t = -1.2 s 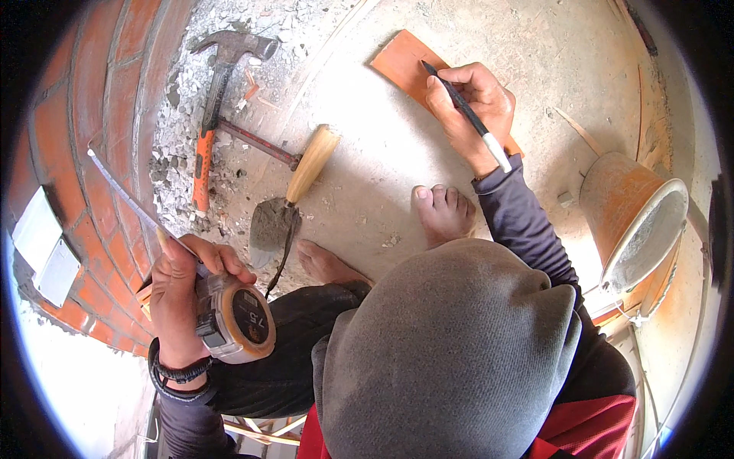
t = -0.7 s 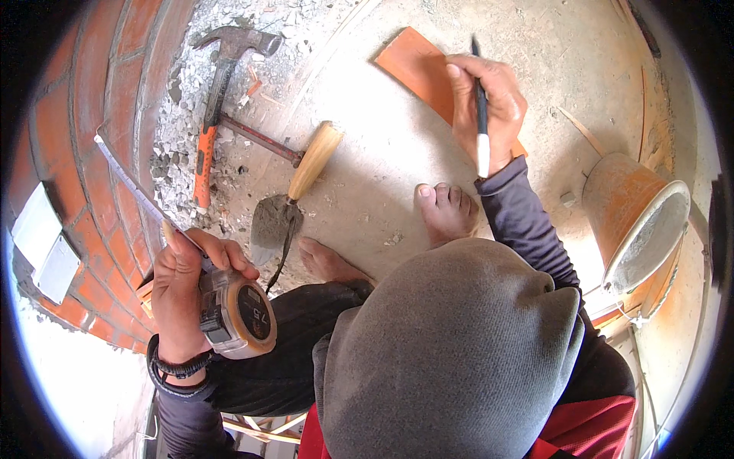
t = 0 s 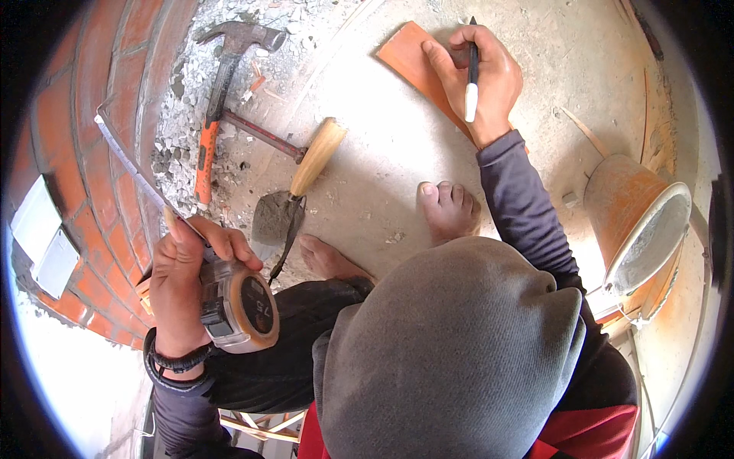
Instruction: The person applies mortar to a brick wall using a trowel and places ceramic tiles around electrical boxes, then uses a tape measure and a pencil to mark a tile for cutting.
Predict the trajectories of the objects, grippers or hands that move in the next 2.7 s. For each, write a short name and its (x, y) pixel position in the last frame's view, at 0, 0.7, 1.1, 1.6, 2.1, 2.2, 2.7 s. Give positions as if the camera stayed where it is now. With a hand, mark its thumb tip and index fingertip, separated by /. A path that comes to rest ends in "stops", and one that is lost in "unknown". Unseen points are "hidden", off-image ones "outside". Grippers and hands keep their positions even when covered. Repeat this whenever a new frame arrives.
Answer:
orange and clear tape measure: (240, 308) (238, 310) (238, 305) (237, 302) (239, 302) (242, 304) (313, 187)
black and white pencil: (473, 71) (483, 115) (460, 111) (461, 109) (462, 110) (461, 110) (507, 114)
left hand: (170, 221)/(224, 251) (168, 226)/(222, 256) (169, 220)/(222, 251) (168, 217)/(222, 249) (171, 216)/(223, 249) (179, 212)/(229, 247) (352, 116)/(332, 151)
right hand: (432, 43)/(453, 45) (447, 67)/(454, 68) (430, 75)/(444, 77) (429, 74)/(442, 76) (428, 75)/(441, 77) (429, 74)/(442, 78) (476, 73)/(485, 77)

